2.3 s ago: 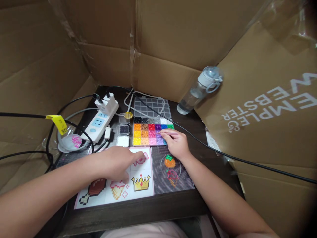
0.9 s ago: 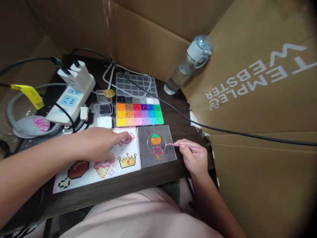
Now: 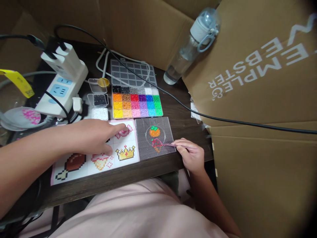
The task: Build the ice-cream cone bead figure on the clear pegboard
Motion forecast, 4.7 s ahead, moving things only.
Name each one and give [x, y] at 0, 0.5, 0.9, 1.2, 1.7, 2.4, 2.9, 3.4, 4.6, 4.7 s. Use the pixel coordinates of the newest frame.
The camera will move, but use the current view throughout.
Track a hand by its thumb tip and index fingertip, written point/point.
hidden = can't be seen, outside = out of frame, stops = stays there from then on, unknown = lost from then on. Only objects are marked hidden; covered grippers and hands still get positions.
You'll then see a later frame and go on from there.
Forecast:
left hand: [109, 150]/[123, 131] [108, 149]/[124, 130] [109, 150]/[124, 131] [109, 150]/[123, 130] [109, 147]/[122, 131] [109, 149]/[123, 131] [108, 147]/[122, 129] [143, 156]/[149, 151] [158, 156]/[160, 147] [158, 156]/[159, 147]

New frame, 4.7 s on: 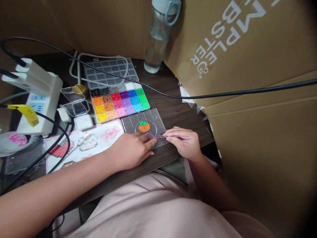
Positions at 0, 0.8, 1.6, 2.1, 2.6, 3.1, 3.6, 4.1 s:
pink tweezers: [171, 136] [188, 120] [141, 79] [146, 87] [166, 108] [171, 133] stops
left hand: [151, 151]/[153, 141] [151, 150]/[155, 140] [134, 129]/[140, 116] [132, 128]/[135, 114] [123, 148]/[125, 140] [114, 156]/[110, 159] [115, 154]/[112, 156] [115, 154]/[112, 156]
right hand: [166, 136]/[163, 138] [193, 118]/[192, 118] [140, 71]/[145, 80] [140, 82]/[144, 84] [160, 106]/[160, 109] [167, 133]/[165, 135] [164, 135]/[162, 137] [166, 133]/[164, 134]

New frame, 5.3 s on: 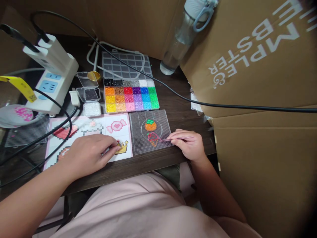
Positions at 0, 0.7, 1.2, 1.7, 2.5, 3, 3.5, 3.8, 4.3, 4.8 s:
pink tweezers: [175, 139] [175, 138] [177, 136] [177, 135] [178, 134] stops
left hand: [117, 147]/[113, 148] [116, 147]/[114, 148] [112, 145]/[100, 156] [104, 138]/[83, 155] [95, 143]/[79, 156] [101, 143]/[88, 155] [92, 133]/[63, 145] [97, 143]/[70, 151] [98, 153]/[79, 152] [101, 151]/[79, 150]
right hand: [169, 139]/[167, 140] [170, 138]/[168, 139] [172, 136]/[170, 137] [173, 135]/[171, 136] [174, 134]/[173, 134] [174, 133]/[173, 133] [174, 133]/[174, 132] [174, 133]/[174, 132] [174, 132]/[174, 133] [174, 132]/[172, 133]

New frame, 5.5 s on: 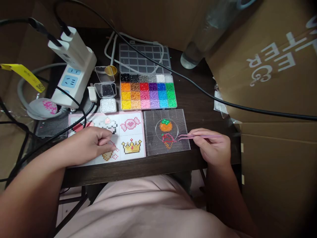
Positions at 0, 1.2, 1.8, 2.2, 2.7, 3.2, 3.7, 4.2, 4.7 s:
pink tweezers: [198, 136] [225, 133] [220, 131] [220, 131] [221, 132] [216, 128] [210, 97] [206, 92] [210, 91]
right hand: [192, 136]/[190, 137] [224, 127]/[222, 135] [219, 126]/[217, 131] [217, 127]/[215, 129] [216, 126]/[215, 130] [220, 122]/[211, 125] [203, 90]/[203, 95] [203, 82]/[200, 88] [205, 84]/[204, 87]

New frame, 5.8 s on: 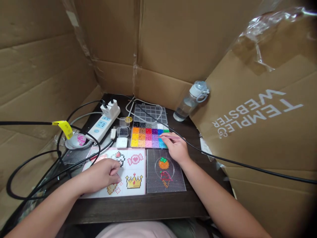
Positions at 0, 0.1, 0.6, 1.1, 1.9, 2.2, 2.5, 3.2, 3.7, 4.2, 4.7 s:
pink tweezers: [169, 137] [165, 135] [160, 136] [160, 137] [160, 137] [160, 137] [161, 136] [191, 173] [189, 184] stops
right hand: [163, 136]/[159, 138] [159, 134]/[156, 136] [155, 136]/[153, 137] [154, 136]/[152, 137] [154, 136]/[152, 137] [154, 136]/[151, 137] [155, 135]/[153, 136] [185, 169]/[181, 169] [185, 182]/[181, 182] stops

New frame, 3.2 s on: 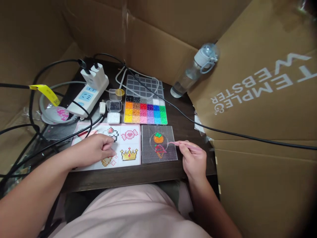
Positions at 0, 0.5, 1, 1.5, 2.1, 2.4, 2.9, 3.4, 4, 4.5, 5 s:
pink tweezers: [184, 145] [181, 155] [182, 155] [181, 155] [183, 155] [184, 154] [184, 154] [184, 153] [185, 153] [185, 153] [186, 139]
right hand: [178, 143]/[175, 143] [178, 154]/[175, 154] [177, 154]/[174, 153] [177, 154]/[174, 154] [179, 155]/[177, 154] [179, 154]/[178, 153] [179, 153]/[178, 151] [178, 152]/[177, 152] [178, 151]/[177, 151] [178, 151]/[177, 151] [182, 136]/[179, 136]

